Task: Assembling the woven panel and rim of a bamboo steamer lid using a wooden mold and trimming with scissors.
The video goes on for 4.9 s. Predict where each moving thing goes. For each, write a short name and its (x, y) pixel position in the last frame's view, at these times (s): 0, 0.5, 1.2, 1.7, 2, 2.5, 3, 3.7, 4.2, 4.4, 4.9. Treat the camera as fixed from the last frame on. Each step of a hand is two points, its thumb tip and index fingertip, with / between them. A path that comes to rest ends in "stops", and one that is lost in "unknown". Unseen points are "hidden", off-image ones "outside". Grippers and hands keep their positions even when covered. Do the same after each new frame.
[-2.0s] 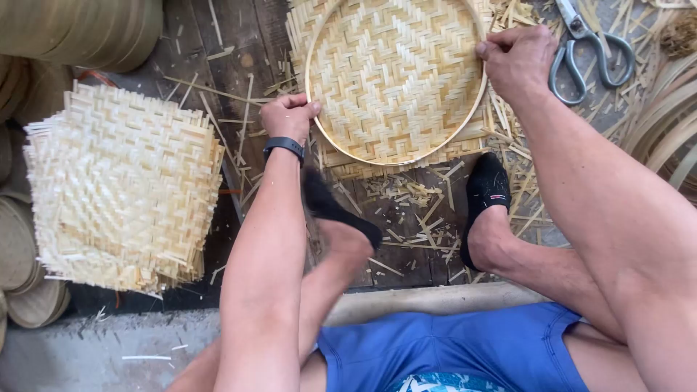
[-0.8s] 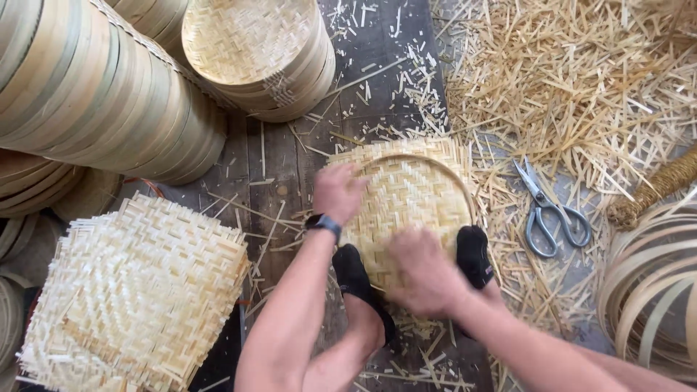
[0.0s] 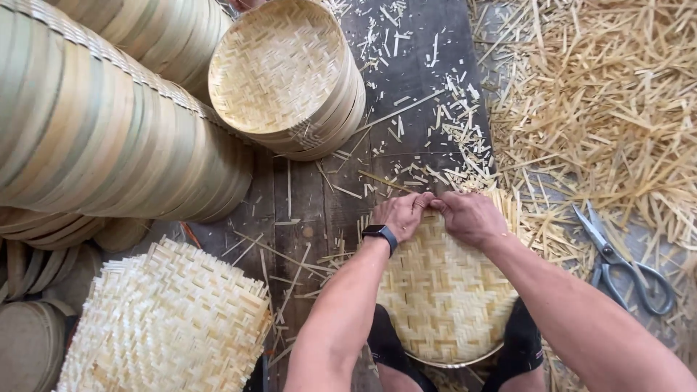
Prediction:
woven bamboo mat: (444, 278) (445, 276) (433, 277) (430, 274) (426, 243) (426, 243) (439, 223) (447, 264) stops
bamboo rim hoop: (446, 283) (445, 278) (439, 275) (437, 271) (425, 244) (425, 244) (438, 226) (446, 266) stops
metal scissors: (619, 264) (619, 264) (619, 264) (619, 264) (619, 264) (619, 264) (619, 264) (592, 236) (569, 280) (524, 251) (518, 237)
left hand: (432, 192)/(423, 204) (427, 188)/(416, 204) (371, 186)/(376, 187) (367, 214)/(374, 236) (332, 230)/(340, 245) (352, 242)/(353, 249) (328, 241)/(350, 231) (467, 232)/(405, 232) (495, 268)/(471, 228) (492, 272)/(471, 230) (492, 293)/(483, 242)
right hand: (435, 202)/(446, 205) (471, 205)/(484, 218) (407, 186)/(413, 196) (391, 206)/(409, 201) (534, 209)/(547, 185) (565, 316)/(567, 305) (578, 219)/(538, 228) (592, 277)/(628, 252) (562, 295)/(594, 292) (529, 270)/(560, 257) (523, 251)/(555, 245)

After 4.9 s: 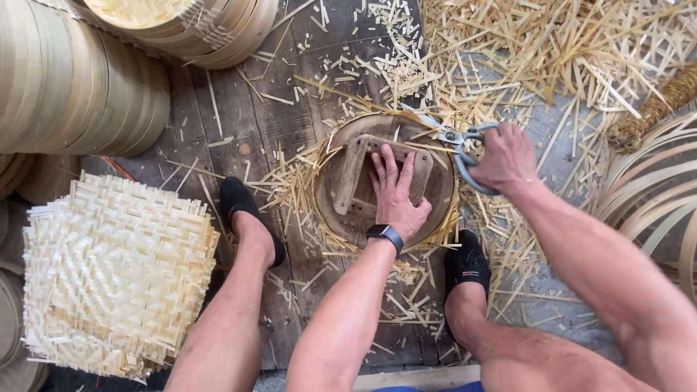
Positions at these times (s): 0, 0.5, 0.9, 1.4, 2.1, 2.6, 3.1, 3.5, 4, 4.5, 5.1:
metal scissors: (457, 142) (467, 141) (450, 131) (448, 128) (467, 137) (466, 139) (462, 137) (459, 148) (462, 152) (472, 147) (441, 137)
left hand: (426, 202)/(412, 151) (413, 219)/(424, 175) (441, 182)/(387, 152) (432, 212)/(396, 160) (393, 242)/(399, 186) (410, 190)/(353, 158) (416, 208)/(386, 154) (408, 225)/(399, 162) (410, 227)/(401, 163) (387, 236)/(412, 181) (418, 204)/(375, 169)
right hand: (461, 156)/(494, 144) (482, 156)/(498, 152) (458, 148)/(485, 120) (469, 146)/(485, 122) (491, 149)/(502, 144) (476, 155)/(502, 139) (469, 154)/(496, 139) (474, 164)/(493, 156) (485, 161)/(498, 162) (484, 160)/(507, 154) (450, 153)/(485, 133)

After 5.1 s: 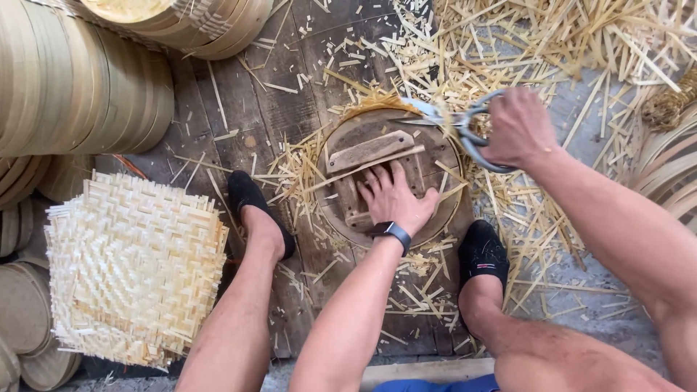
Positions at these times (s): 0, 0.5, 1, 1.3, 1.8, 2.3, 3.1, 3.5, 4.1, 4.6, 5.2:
woven bamboo mat: (390, 176) (392, 177) hidden hidden hidden hidden hidden hidden hidden (359, 157) (439, 99)
bamboo rim hoop: (390, 179) (392, 179) (393, 180) (393, 181) (392, 184) (413, 175) (402, 182) (402, 182) (407, 175) (374, 158) (438, 103)
round wooden mold: (390, 179) (392, 179) (393, 180) (392, 181) (390, 185) (406, 179) (406, 179) (406, 179) (406, 179) (389, 145) (495, 164)
metal scissors: (457, 121) (452, 118) (455, 120) (484, 128) (509, 88) (564, 97) stops
left hand: (433, 193)/(388, 158) (425, 214)/(400, 164) (410, 231)/(410, 174) (393, 237)/(413, 183) (407, 203)/(404, 184) (429, 95)/(413, 107) (342, 134)/(332, 146) (335, 166)/(326, 167) (380, 239)/(375, 240) (363, 207)/(338, 187) (392, 160)/(369, 119)
right hand: (469, 138)/(507, 115) (466, 128)/(491, 101) (469, 131)/(497, 107) (504, 141)/(529, 135) (515, 110)/(551, 115) (465, 164)/(474, 163) (463, 198)/(474, 196) (469, 186)/(474, 181) (472, 199)/(480, 199) (388, 176)/(389, 147) (574, 151)/(510, 128)

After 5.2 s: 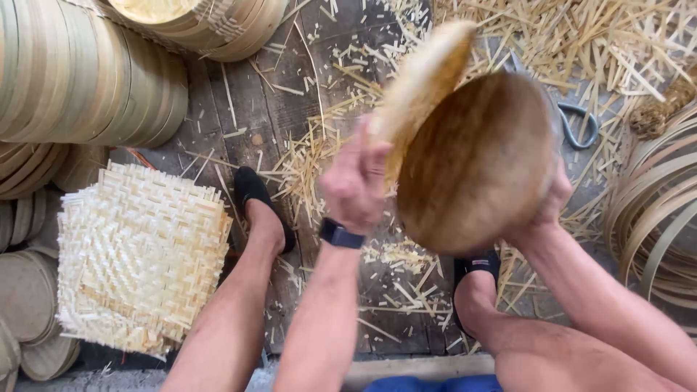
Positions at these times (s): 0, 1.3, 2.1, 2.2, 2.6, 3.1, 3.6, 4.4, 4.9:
woven bamboo mat: (419, 87) (401, 96) outside outside (131, 6) stops
bamboo rim hoop: (419, 93) (402, 96) outside outside (138, 7) stops
round wooden mold: (477, 163) (424, 198) (375, 153) stops
woven bamboo mat: (150, 253) (150, 253) (150, 253) (150, 253) (150, 253) (120, 237) (143, 243) (103, 226) (395, 162)
left hand: (382, 152)/(363, 116) (377, 190)/(392, 179) (183, 18)/outside (190, 19)/outside (247, 226)/(177, 189) (149, 228)/(158, 233) (214, 273)/(169, 225) (107, 274)/(102, 254) (373, 249)/(388, 220)
right hand: (548, 154)/(492, 133) (453, 230)/(455, 231) (446, 239)/(449, 237) (446, 238)/(449, 238) (459, 222)/(463, 213) (426, 233)/(424, 232) (437, 232)/(432, 233) (446, 230)/(438, 232) (500, 147)/(460, 146)

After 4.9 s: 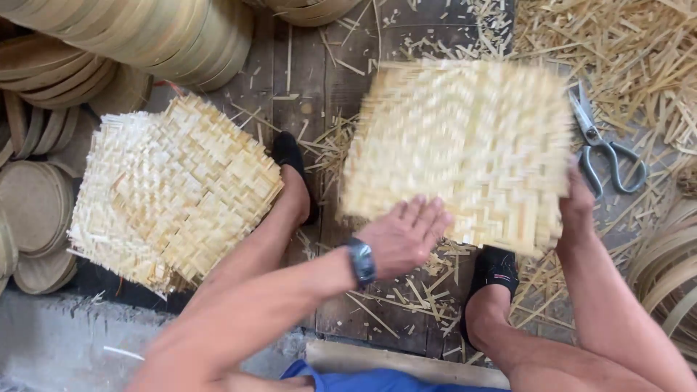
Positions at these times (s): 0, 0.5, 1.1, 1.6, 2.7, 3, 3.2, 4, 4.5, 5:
woven bamboo mat: (460, 152) (434, 137) (438, 127) (436, 125) (430, 129) (440, 137) stops
bamboo rim hoop: hidden hidden hidden hidden outside outside outside (521, 240) (537, 263) (453, 93)
left hand: (424, 231)/(446, 206) (362, 156)/(357, 152) (383, 153)/(380, 158) (366, 136)/(353, 137) (368, 136)/(336, 116) (479, 107)/(445, 40) (655, 186)/outside (444, 102)/(478, 138) (417, 62)/(426, 147) (334, 102)/(356, 100)
right hand: (568, 160)/(526, 151) (520, 168)/(525, 168) (431, 183)/(431, 142) (432, 179)/(437, 139) (585, 346)/(606, 308) unknown

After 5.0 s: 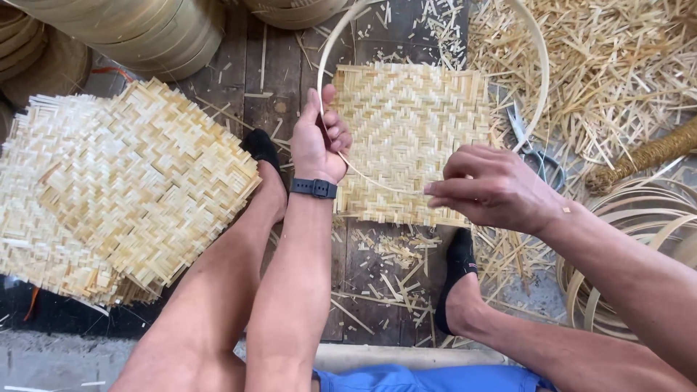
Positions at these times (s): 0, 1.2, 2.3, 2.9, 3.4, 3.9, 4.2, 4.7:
woven bamboo mat: (412, 144) (412, 144) (412, 144) (412, 144) (417, 117) (418, 124) (412, 127) (411, 126)
bamboo rim hoop: (432, 87) (401, 115) (405, 131) (403, 134) (409, 135) (415, 132) (404, 142) (407, 132)
left hand: (309, 95)/(331, 95) (311, 122)/(312, 119) (330, 140)/(324, 132) (328, 146)/(323, 140) (398, 59)/(394, 55) (406, 51)/(394, 67) (396, 60)/(390, 75) (348, 76)/(345, 106)
right hand: (440, 198)/(436, 184) (481, 120)/(483, 110) (477, 135)/(481, 132) (473, 139)/(481, 134) (365, 202)/(370, 163) (424, 54)/(425, 58) (445, 45)/(445, 68) (456, 67)/(448, 100)

